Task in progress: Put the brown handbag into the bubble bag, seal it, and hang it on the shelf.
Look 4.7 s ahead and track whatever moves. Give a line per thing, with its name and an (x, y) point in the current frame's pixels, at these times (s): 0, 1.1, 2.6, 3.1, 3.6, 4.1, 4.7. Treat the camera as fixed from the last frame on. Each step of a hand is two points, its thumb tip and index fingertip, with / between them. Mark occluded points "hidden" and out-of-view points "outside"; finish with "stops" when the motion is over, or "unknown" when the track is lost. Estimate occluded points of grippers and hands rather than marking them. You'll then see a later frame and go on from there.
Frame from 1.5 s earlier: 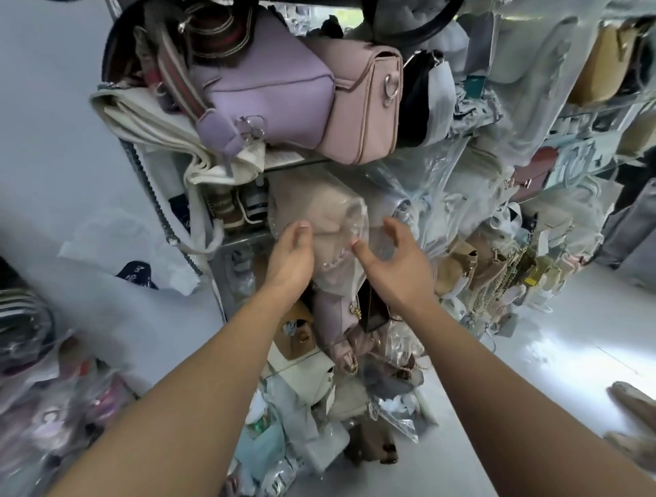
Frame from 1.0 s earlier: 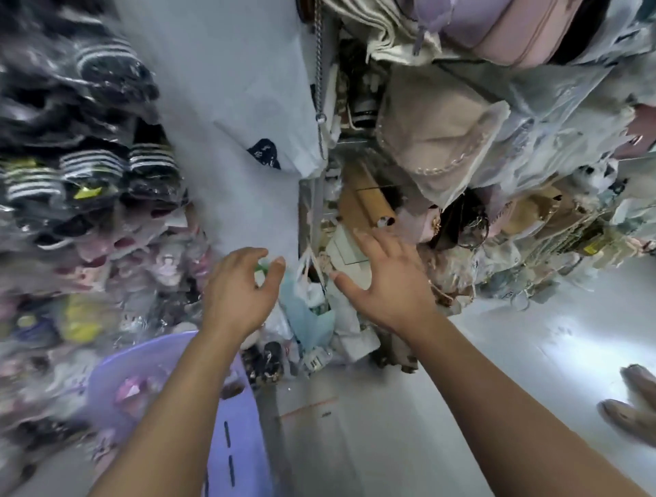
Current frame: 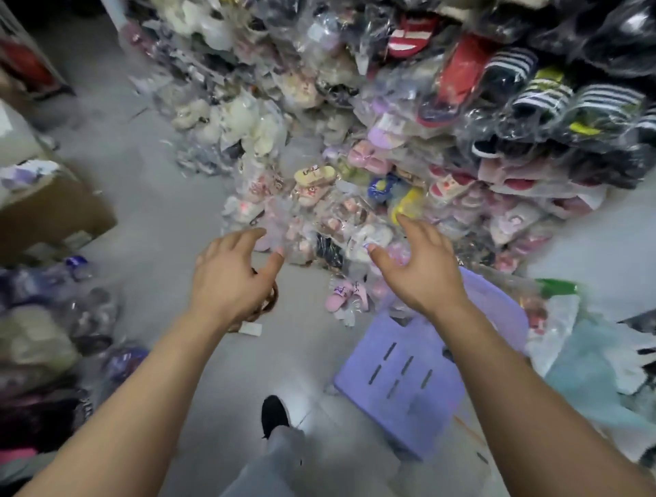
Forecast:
brown and cream handbag with gold buckle: (262, 305) (262, 305) (268, 296) (287, 305) (338, 327) (396, 362) (426, 386)
left hand: (278, 249)/(263, 230) (209, 233)/(200, 236) (240, 275)/(236, 279) (285, 239)/(277, 249) (341, 248)/(333, 260) (401, 285)/(389, 296) (427, 308)/(408, 313)
right hand: (373, 245)/(398, 215) (230, 229)/(238, 217) (256, 275)/(262, 272) (273, 270)/(280, 263) (362, 280)/(359, 300) (455, 345)/(447, 343) (483, 359)/(484, 361)

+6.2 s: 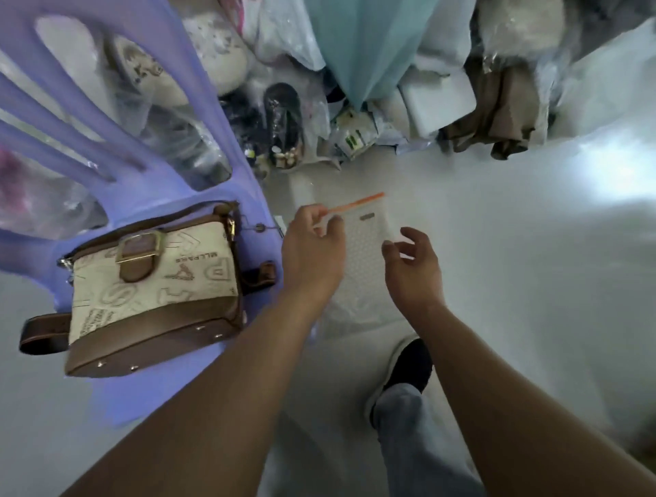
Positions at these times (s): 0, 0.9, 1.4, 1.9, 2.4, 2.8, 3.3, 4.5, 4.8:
translucent patterned bag with orange zipper: (354, 266) (355, 261) (398, 248) (339, 318) (170, 328) (24, 345) (14, 356) outside outside
left hand: (333, 213)/(326, 206) (336, 278)/(310, 282) (354, 261)/(343, 252) (299, 183)/(283, 214) (141, 245)/(125, 258) (37, 245)/outside (35, 318)/(52, 304) outside outside
right hand: (388, 239)/(401, 227) (394, 261)/(399, 260) (449, 257)/(442, 262) (424, 206)/(448, 179) (255, 244)/(280, 233) (149, 266)/(123, 277) (70, 312)/(47, 323) outside outside

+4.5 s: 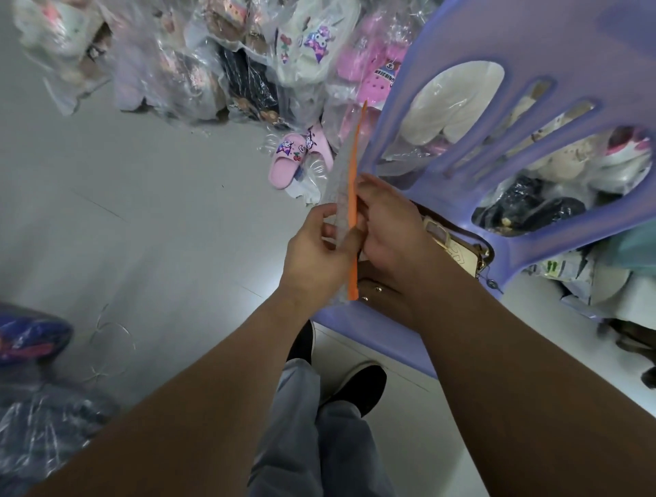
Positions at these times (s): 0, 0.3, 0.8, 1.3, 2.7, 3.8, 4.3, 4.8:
brown and cream handbag with gold buckle: (443, 256) (443, 256) (443, 256) (443, 256) (412, 297) (425, 277) (406, 307) (412, 308)
translucent patterned bag with orange zipper: (343, 210) (337, 209) (343, 207) (354, 189) (301, 234) (304, 264) (283, 244) (289, 234)
left hand: (360, 222)/(345, 211) (336, 203)/(335, 217) (326, 202)/(335, 208) (321, 196)/(309, 187) (259, 245)/(273, 218) (384, 199)/(382, 194) (397, 195)/(385, 202) (405, 184)/(406, 192)
right hand: (354, 188)/(347, 187) (360, 197)/(355, 213) (358, 232)/(359, 236) (395, 229)/(394, 212) (373, 252)/(402, 243) (429, 220)/(446, 222) (409, 239)/(428, 198) (413, 238)/(427, 215)

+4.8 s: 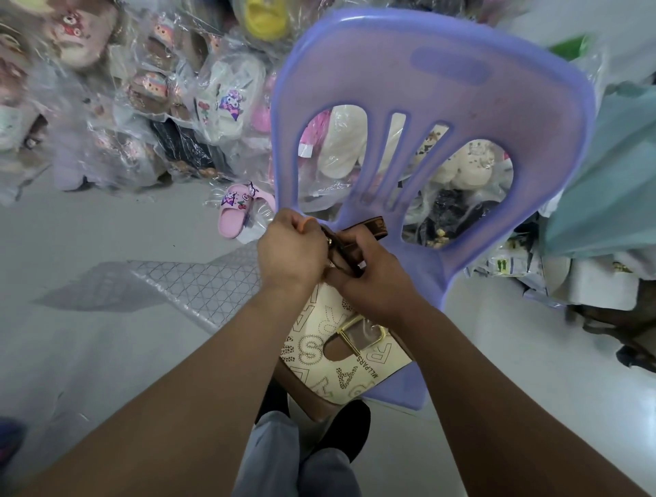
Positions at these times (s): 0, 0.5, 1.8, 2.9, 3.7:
brown and cream handbag with gold buckle: (338, 338) (330, 337) (342, 328) (347, 292) (347, 292)
translucent patterned bag with orange zipper: (195, 289) (193, 284) (227, 246) (234, 209) (230, 239)
left hand: (305, 220)/(308, 228) (292, 221)/(291, 209) (359, 214)/(348, 222) (300, 244)/(303, 254) (308, 259)/(317, 260)
right hand: (324, 269)/(333, 245) (314, 255)/(318, 241) (342, 242)/(339, 228) (406, 227)/(400, 229) (421, 227)/(405, 208)

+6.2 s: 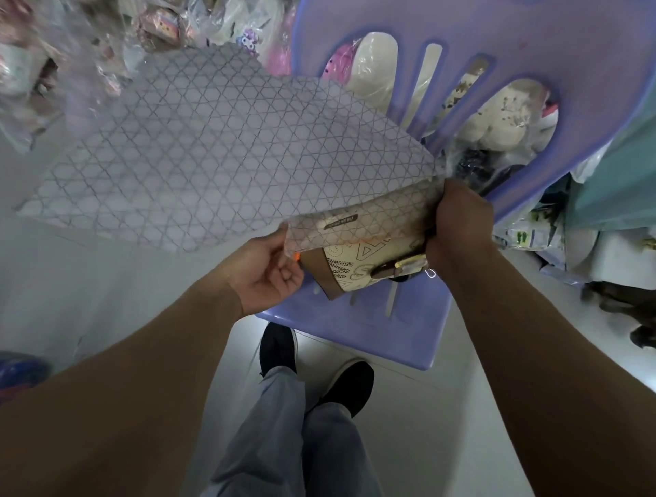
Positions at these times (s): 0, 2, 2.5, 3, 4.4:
translucent patterned bag with orange zipper: (251, 164) (270, 174) (279, 174) (290, 162) (289, 163)
right hand: (435, 184)/(437, 187) (438, 223)/(433, 210) (442, 236)/(449, 220) (442, 244)/(445, 242) (448, 213)/(428, 220)

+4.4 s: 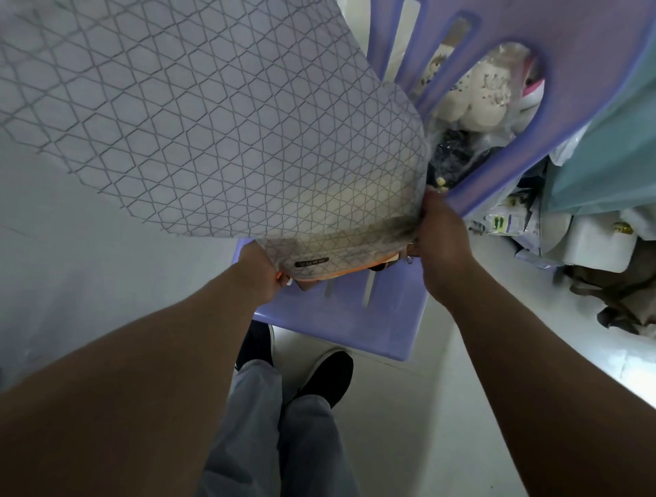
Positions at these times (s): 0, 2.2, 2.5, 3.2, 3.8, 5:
translucent patterned bag with orange zipper: (251, 138) (359, 162) (355, 175) (355, 174) (350, 186) (346, 195)
left hand: (278, 254)/(283, 248) (266, 191)/(286, 196) (279, 213)/(280, 204) (268, 158)/(308, 167) (284, 212)/(289, 199) (264, 205)/(281, 206)
right hand: (426, 195)/(405, 203) (427, 202)/(415, 199) (420, 209)/(397, 225) (427, 184)/(400, 192) (446, 177)/(412, 175) (389, 217)/(407, 192)

